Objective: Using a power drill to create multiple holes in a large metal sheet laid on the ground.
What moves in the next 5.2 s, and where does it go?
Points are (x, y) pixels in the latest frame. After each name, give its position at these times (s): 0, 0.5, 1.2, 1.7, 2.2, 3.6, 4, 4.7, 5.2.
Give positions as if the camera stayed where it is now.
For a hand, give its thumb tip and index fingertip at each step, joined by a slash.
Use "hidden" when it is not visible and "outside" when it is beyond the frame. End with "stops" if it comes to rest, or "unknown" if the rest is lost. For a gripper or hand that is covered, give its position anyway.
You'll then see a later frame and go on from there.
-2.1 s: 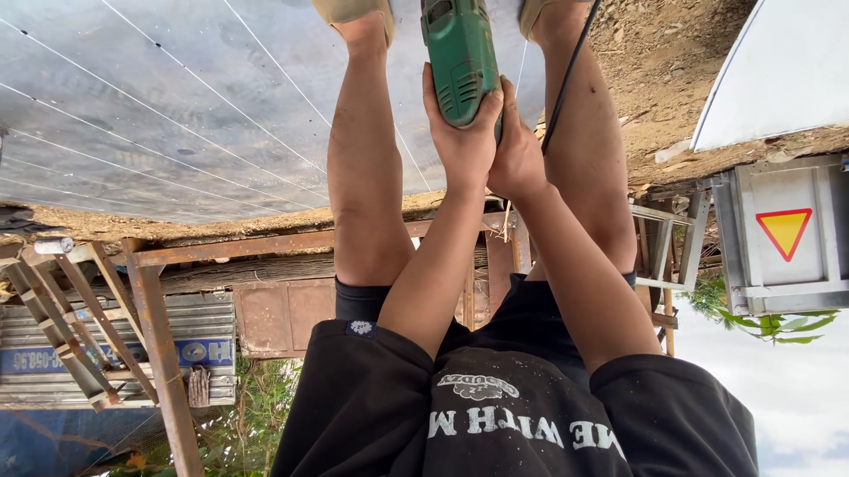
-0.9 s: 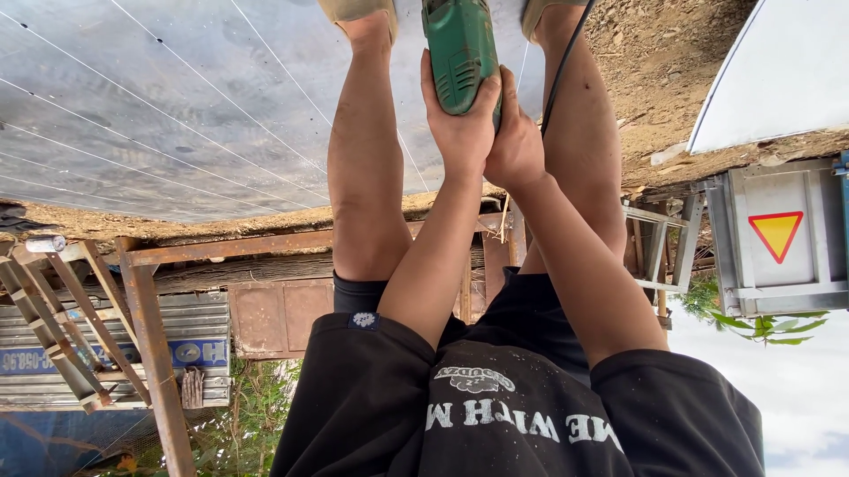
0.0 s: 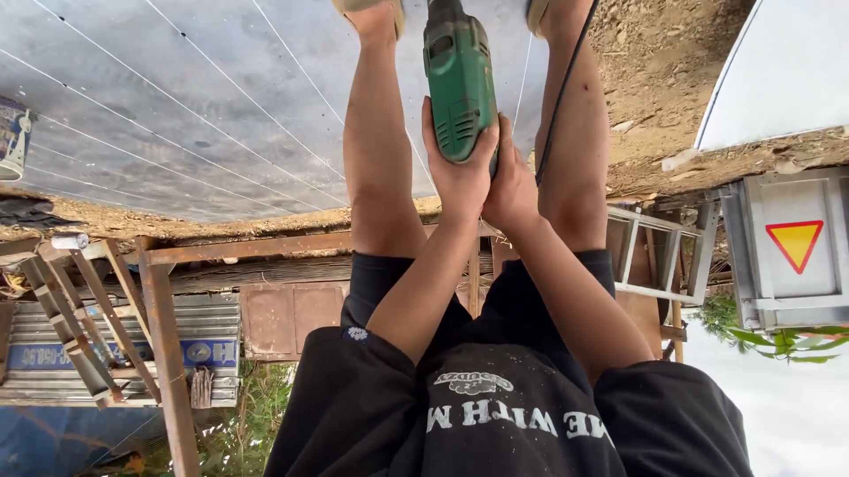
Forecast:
green corded power drill: (459, 82) (579, 95) outside outside outside outside outside outside outside
left hand: (495, 126)/(425, 96) (613, 151)/(536, 109) (681, 20)/outside outside outside outside outside outside outside
right hand: (466, 178)/(505, 114) (577, 174)/(628, 126) (621, 73)/(687, 2) (631, 31)/outside (638, 34)/outside (639, 23)/outside (634, 12)/outside (641, 6)/outside (639, 13)/outside

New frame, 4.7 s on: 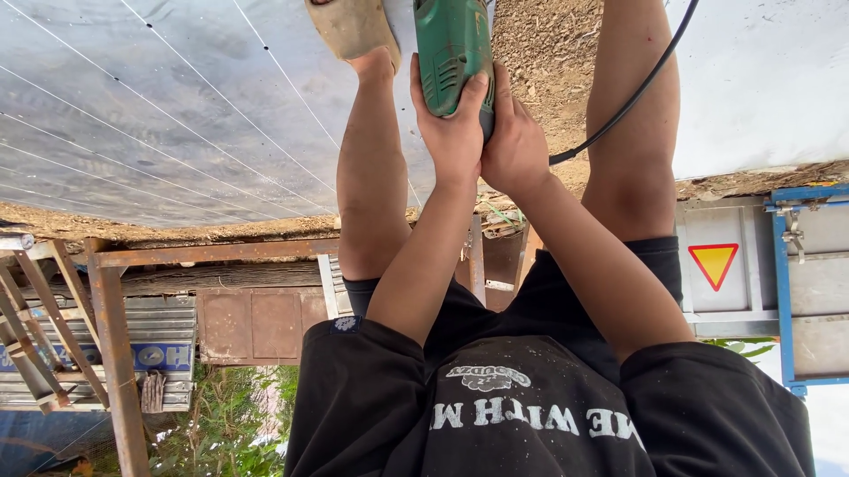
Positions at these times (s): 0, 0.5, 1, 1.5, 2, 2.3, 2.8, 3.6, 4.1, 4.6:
green corded power drill: (452, 44) (457, 47) (471, 33) (468, 35) (470, 40) (467, 40) (464, 35) (469, 2) (457, 14) (459, 18)
left hand: (480, 76)/(419, 57) (481, 78)/(421, 60) (504, 61)/(437, 45) (503, 65)/(434, 50) (503, 70)/(433, 55) (497, 73)/(431, 56) (494, 66)/(429, 49) (505, 32)/(433, 8) (487, 52)/(422, 21) (489, 55)/(423, 28)
right hand: (469, 126)/(504, 63) (469, 131)/(505, 66) (491, 118)/(522, 55) (483, 123)/(518, 62) (483, 126)/(520, 64) (480, 127)/(515, 65) (478, 122)/(514, 59) (482, 95)/(520, 34) (468, 103)/(505, 52) (473, 103)/(507, 53)

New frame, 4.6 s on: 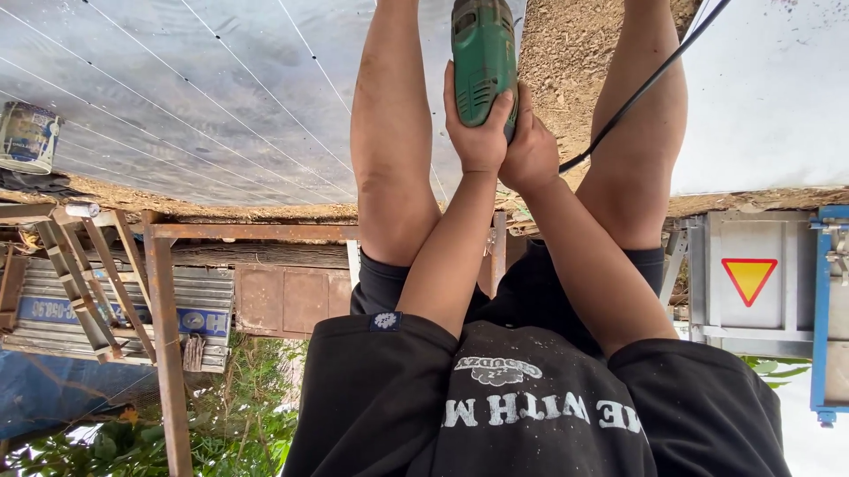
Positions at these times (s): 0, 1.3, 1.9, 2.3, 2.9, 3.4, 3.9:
left hand: (506, 92)/(450, 64) (486, 94)/(437, 66) (477, 98)/(433, 67) (481, 97)/(434, 67) stops
right hand: (493, 127)/(526, 85) (477, 132)/(510, 88) (474, 130)/(503, 90) (476, 131)/(506, 89) (476, 133)/(505, 90) (475, 131)/(506, 88) (477, 139)/(505, 84)

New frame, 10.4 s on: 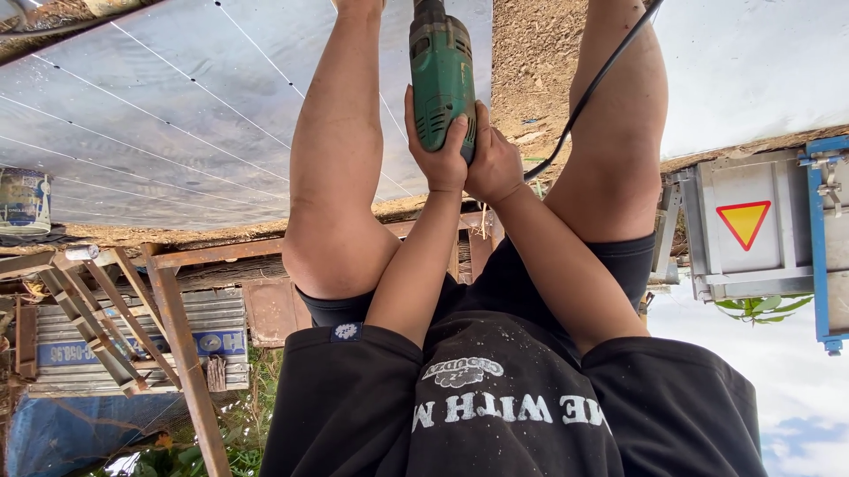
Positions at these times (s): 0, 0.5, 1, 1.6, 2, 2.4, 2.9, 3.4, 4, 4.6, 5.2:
green corded power drill: (442, 77) (441, 76) (442, 77) (451, 78) (449, 83) (463, 77) (454, 79) (448, 78) stops
left hand: (460, 117)/(409, 90) (463, 115)/(412, 88) (467, 113)/(410, 87) (472, 112)/(418, 89) (472, 120)/(415, 93) (483, 112)/(431, 91) (480, 120)/(425, 89) (471, 123)/(417, 89) (463, 125)/(405, 90) (470, 126)/(410, 94) (467, 125)/(415, 90)
right hand: (458, 146)/(483, 104) (459, 145)/(484, 102) (459, 151)/(481, 101) (468, 144)/(491, 98) (479, 164)/(487, 113) (486, 131)/(495, 99) (472, 137)/(492, 98) (466, 137)/(487, 99) (452, 144)/(475, 102) (461, 144)/(483, 103) (464, 141)/(484, 99)

